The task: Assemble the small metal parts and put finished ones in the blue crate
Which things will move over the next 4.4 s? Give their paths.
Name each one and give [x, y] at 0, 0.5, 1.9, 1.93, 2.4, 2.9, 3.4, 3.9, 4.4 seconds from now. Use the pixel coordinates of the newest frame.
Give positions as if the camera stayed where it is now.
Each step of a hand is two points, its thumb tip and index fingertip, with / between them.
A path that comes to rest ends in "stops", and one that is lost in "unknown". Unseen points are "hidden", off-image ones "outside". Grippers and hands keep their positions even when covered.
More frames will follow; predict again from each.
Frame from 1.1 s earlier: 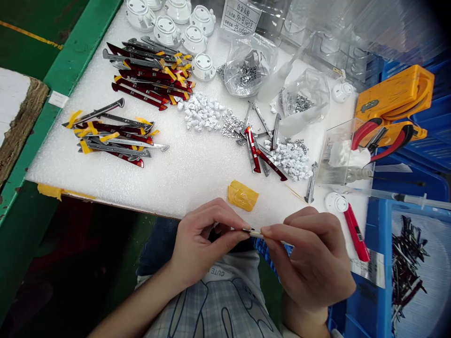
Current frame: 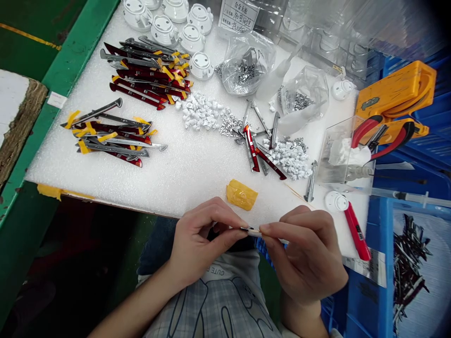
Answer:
wooden toothpick: [259, 231] [258, 230] [276, 200] stops
clear syringe with long needle: [401, 195] [401, 195] [401, 195] [401, 195] [414, 192] outside [360, 225] [364, 227] [364, 227]
left hand: [258, 230]/[250, 235] [259, 228]/[249, 234] [248, 220]/[244, 232] [246, 220]/[244, 232] [235, 219]/[243, 229] [253, 220]/[244, 231] stops
right hand: [267, 224]/[259, 229] [262, 226]/[256, 230] [290, 198]/[296, 195] [299, 196]/[308, 192] [402, 163]/[392, 175] [429, 227]/[372, 224] [360, 219]/[321, 226] [365, 221]/[332, 228] [365, 218]/[336, 226]

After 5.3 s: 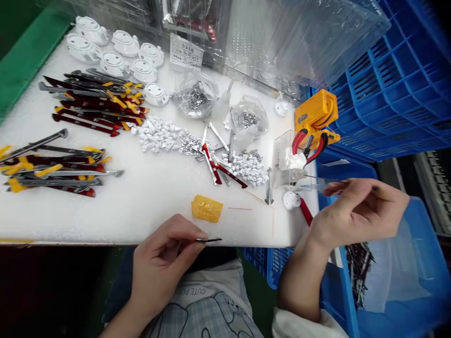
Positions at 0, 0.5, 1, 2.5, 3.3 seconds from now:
slim red and chrome metal part: [206, 239] [205, 262] [208, 264] [233, 248] [234, 248]
left hand: [216, 232]/[208, 244] [226, 257]/[206, 277] [225, 267]/[209, 278] [204, 239]/[210, 246] [212, 237]/[216, 244]
right hand: [356, 170]/[352, 177] [214, 257]/[207, 267] [221, 253]/[211, 269] [231, 250]/[231, 253] [232, 247]/[233, 253]

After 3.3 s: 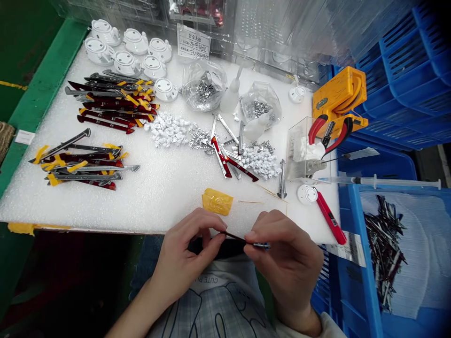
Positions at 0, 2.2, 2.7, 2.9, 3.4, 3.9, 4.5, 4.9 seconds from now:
slim chrome metal strip: [214, 128] hidden hidden hidden hidden hidden [221, 126] [225, 121]
left hand: [221, 229]/[226, 236] [219, 224]/[223, 224] [191, 238]/[204, 245] [117, 201]/[134, 204] [161, 197]/[177, 203] stops
right hand: [241, 239]/[242, 245] [245, 207]/[244, 204] [237, 212]/[232, 219] [243, 206]/[236, 212] [235, 148]/[232, 147] unknown

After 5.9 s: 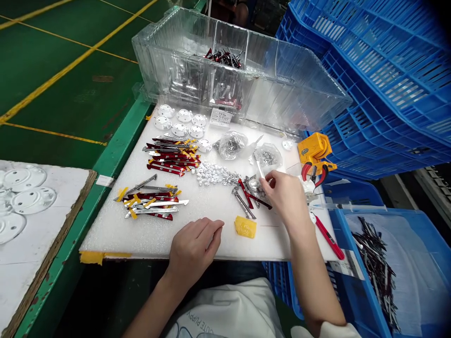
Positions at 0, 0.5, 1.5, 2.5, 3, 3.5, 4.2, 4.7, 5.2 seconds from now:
slim red and chrome metal part: [261, 173] [233, 249] [250, 292] [260, 282] [271, 270] [270, 272] [275, 271] [241, 249] [239, 243]
wooden toothpick: hidden hidden [271, 227] [271, 227] [271, 227] [271, 227] [271, 227] [269, 226] [262, 226]
left hand: [216, 222]/[223, 228] [228, 242]/[234, 247] [269, 280]/[256, 297] [271, 276]/[253, 292] [247, 265]/[249, 270] [275, 267]/[275, 270] [268, 264]/[277, 272] [234, 245]/[246, 253] [234, 240]/[243, 246]
right hand: [261, 181]/[261, 188] [236, 251]/[241, 262] [238, 274]/[240, 282] [260, 277]/[260, 278] [265, 268]/[268, 269] [255, 266]/[259, 272] [272, 271]/[277, 275] [270, 225]/[268, 227] [260, 225]/[257, 230]

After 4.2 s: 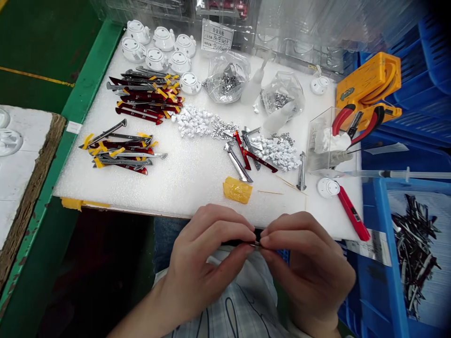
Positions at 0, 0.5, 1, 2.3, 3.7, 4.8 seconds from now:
slim red and chrome metal part: [252, 244] [220, 212] [220, 206] stops
wooden toothpick: [271, 192] [267, 191] [255, 189] [250, 184] [250, 186] [236, 206]
left hand: [247, 233]/[256, 245] [214, 208]/[225, 218] [217, 202]/[224, 209] stops
right hand: [253, 242]/[255, 249] [268, 190]/[264, 192] [253, 188]/[247, 194] [251, 185]/[244, 188] [250, 187]/[244, 188] [241, 201]/[233, 204]

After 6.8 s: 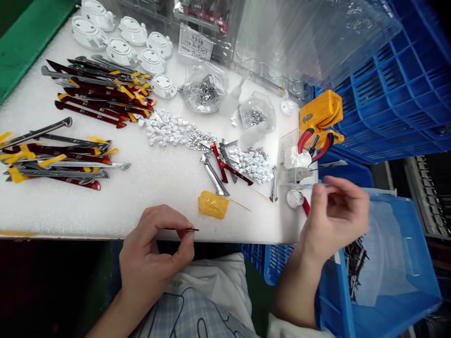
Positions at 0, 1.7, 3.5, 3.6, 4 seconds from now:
slim red and chrome metal part: [187, 229] [191, 233] [187, 229] [182, 230] [203, 254]
clear syringe with long needle: [340, 186] [326, 215] hidden [335, 188] [335, 188]
left hand: [182, 223]/[189, 232] [184, 226]/[191, 238] [183, 222]/[193, 231] [181, 223]/[191, 232] [204, 246]/[208, 266]
right hand: [305, 186]/[315, 181] [330, 210]/[307, 206] unknown

